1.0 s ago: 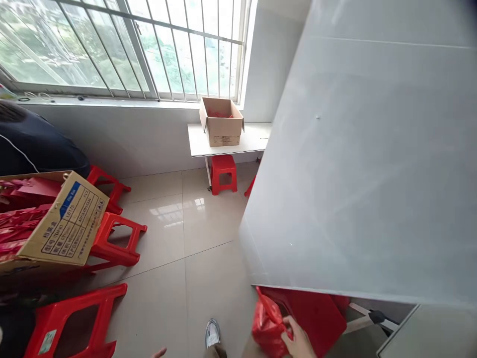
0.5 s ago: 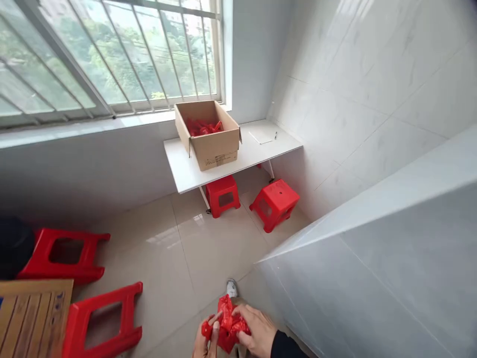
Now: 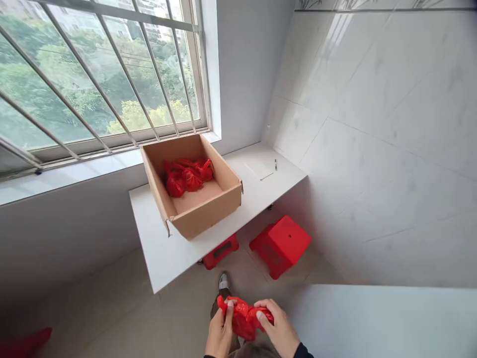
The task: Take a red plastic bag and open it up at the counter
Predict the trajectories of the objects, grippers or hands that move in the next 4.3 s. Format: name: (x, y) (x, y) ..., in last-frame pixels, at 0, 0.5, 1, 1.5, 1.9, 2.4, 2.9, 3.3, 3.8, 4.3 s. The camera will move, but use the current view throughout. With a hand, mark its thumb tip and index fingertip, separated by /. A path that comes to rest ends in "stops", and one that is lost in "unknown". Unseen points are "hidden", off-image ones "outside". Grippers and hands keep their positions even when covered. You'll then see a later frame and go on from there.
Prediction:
red plastic bag: (244, 317) (266, 204) (258, 173) (264, 180) (270, 178) (274, 176) (271, 179) (276, 179) (277, 176) (280, 176)
left hand: (235, 299)/(235, 303) (261, 198)/(261, 200) (255, 173)/(256, 178) (259, 184)/(258, 183) (266, 181)/(262, 180) (273, 182)/(272, 173) (267, 181)/(266, 180) (271, 183)/(272, 184) (269, 180)/(268, 178) (274, 179)/(273, 175)
right hand: (259, 311)/(254, 311) (275, 203)/(275, 206) (270, 172)/(268, 174) (276, 178)/(274, 178) (282, 174)/(281, 175) (283, 174)/(280, 169) (284, 168)/(282, 166) (281, 172)/(280, 172) (282, 170)/(280, 171) (294, 166)/(296, 160)

